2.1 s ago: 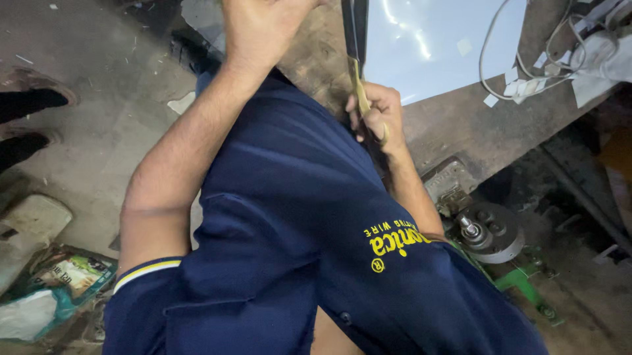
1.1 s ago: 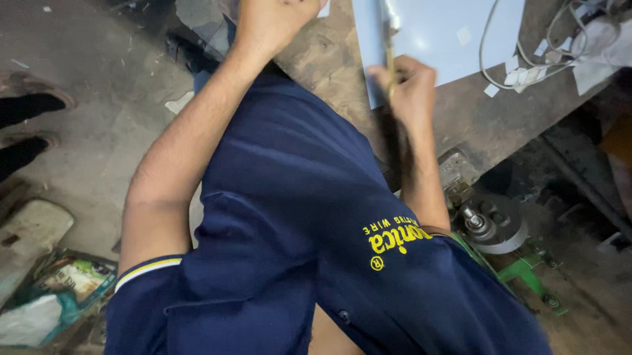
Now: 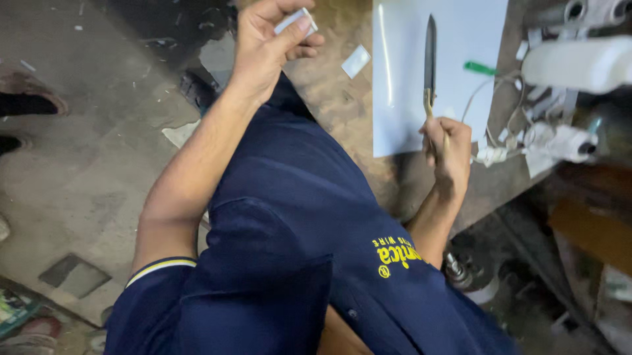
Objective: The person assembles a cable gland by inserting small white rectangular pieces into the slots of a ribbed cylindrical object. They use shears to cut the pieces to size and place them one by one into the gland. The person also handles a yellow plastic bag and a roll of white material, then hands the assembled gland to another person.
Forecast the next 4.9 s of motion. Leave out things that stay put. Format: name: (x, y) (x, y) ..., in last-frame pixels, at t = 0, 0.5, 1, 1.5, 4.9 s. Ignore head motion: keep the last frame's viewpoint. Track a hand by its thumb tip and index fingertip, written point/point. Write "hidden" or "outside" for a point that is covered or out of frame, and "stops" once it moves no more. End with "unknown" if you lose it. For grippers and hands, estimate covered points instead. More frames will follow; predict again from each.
brass-handled shears: (430, 96) (353, 121) (347, 125) (346, 129) (338, 127)
small white rectangular piece: (295, 24) (301, 43) hidden hidden hidden
left hand: (306, 20)/(310, 9) (302, 28)/(312, 20) (308, 59)/(305, 58) (310, 64)/(311, 63) (307, 65)/(308, 66)
right hand: (426, 124)/(420, 135) (408, 146)/(362, 163) (394, 151)/(357, 164) (367, 164)/(357, 168) (368, 154)/(350, 164)

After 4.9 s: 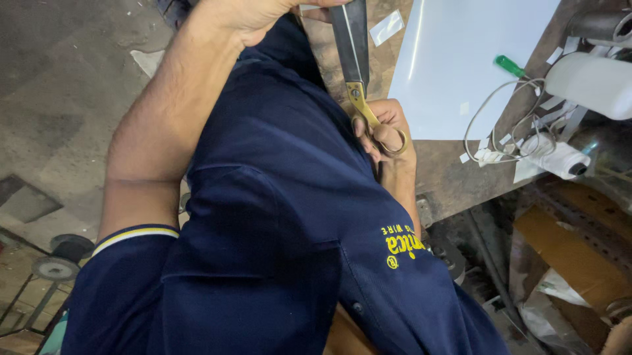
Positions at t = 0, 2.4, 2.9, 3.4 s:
brass-handled shears: (354, 87) (447, 78) stops
left hand: outside/(335, 0) outside outside outside
right hand: (388, 128)/(359, 132) outside unknown

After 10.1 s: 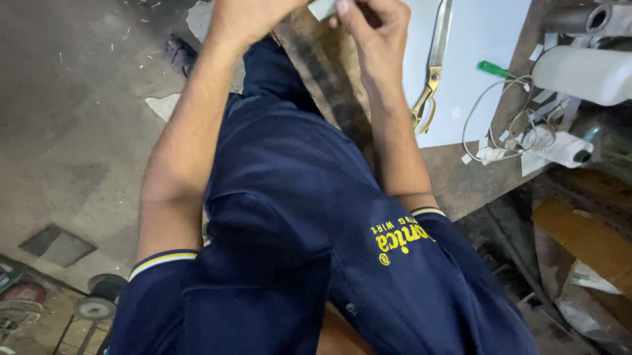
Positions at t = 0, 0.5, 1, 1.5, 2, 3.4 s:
small white rectangular piece: (324, 8) (339, 10) (333, 21) (301, 77) (318, 97) (315, 102)
slotted cylindrical metal gland: hidden (301, 19) (285, 0) (294, 8) stops
right hand: (340, 3)/(338, 4) (349, 7)/(352, 7) (346, 19)/(347, 10) (312, 72)/(305, 65) (320, 98)/(319, 92) (319, 123)/(328, 104)

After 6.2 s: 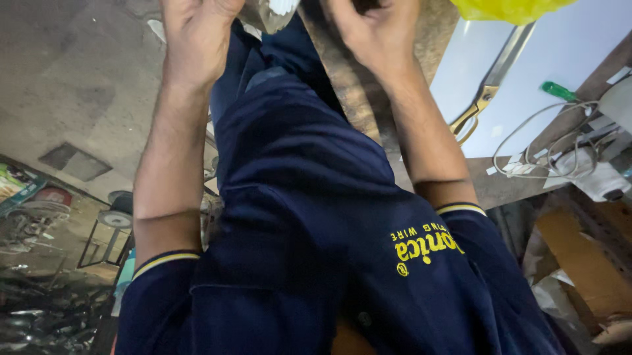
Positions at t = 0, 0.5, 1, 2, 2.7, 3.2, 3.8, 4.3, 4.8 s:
slotted cylindrical metal gland: (272, 10) (271, 6) (307, 21) (360, 42) outside hidden hidden hidden hidden

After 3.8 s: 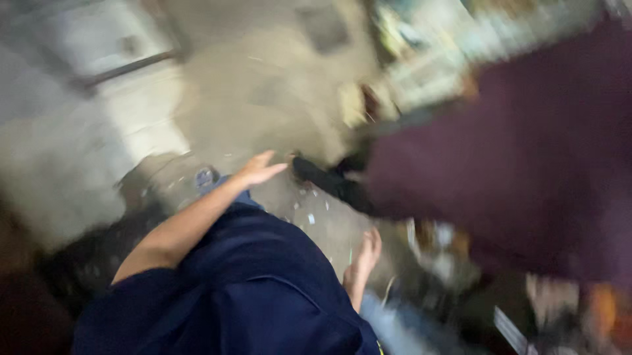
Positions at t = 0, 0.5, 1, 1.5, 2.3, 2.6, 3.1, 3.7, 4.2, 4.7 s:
yellow plastic bag: (540, 313) (540, 313) (540, 313) outside (594, 233) (574, 222) (620, 287) stops
glossy white sheet: (559, 353) (559, 353) (559, 353) (559, 353) (559, 353) outside outside outside outside (534, 354)
left hand: (288, 162)/(276, 148) (489, 254)/(498, 255) (551, 302)/(603, 305) (587, 303)/outside (594, 176)/(588, 185) (563, 198)/(569, 177) outside outside (473, 345)/(485, 348) (467, 346)/(475, 343)
right hand: (373, 229)/(376, 225) (464, 227)/(478, 230) outside outside outside outside outside outside outside outside

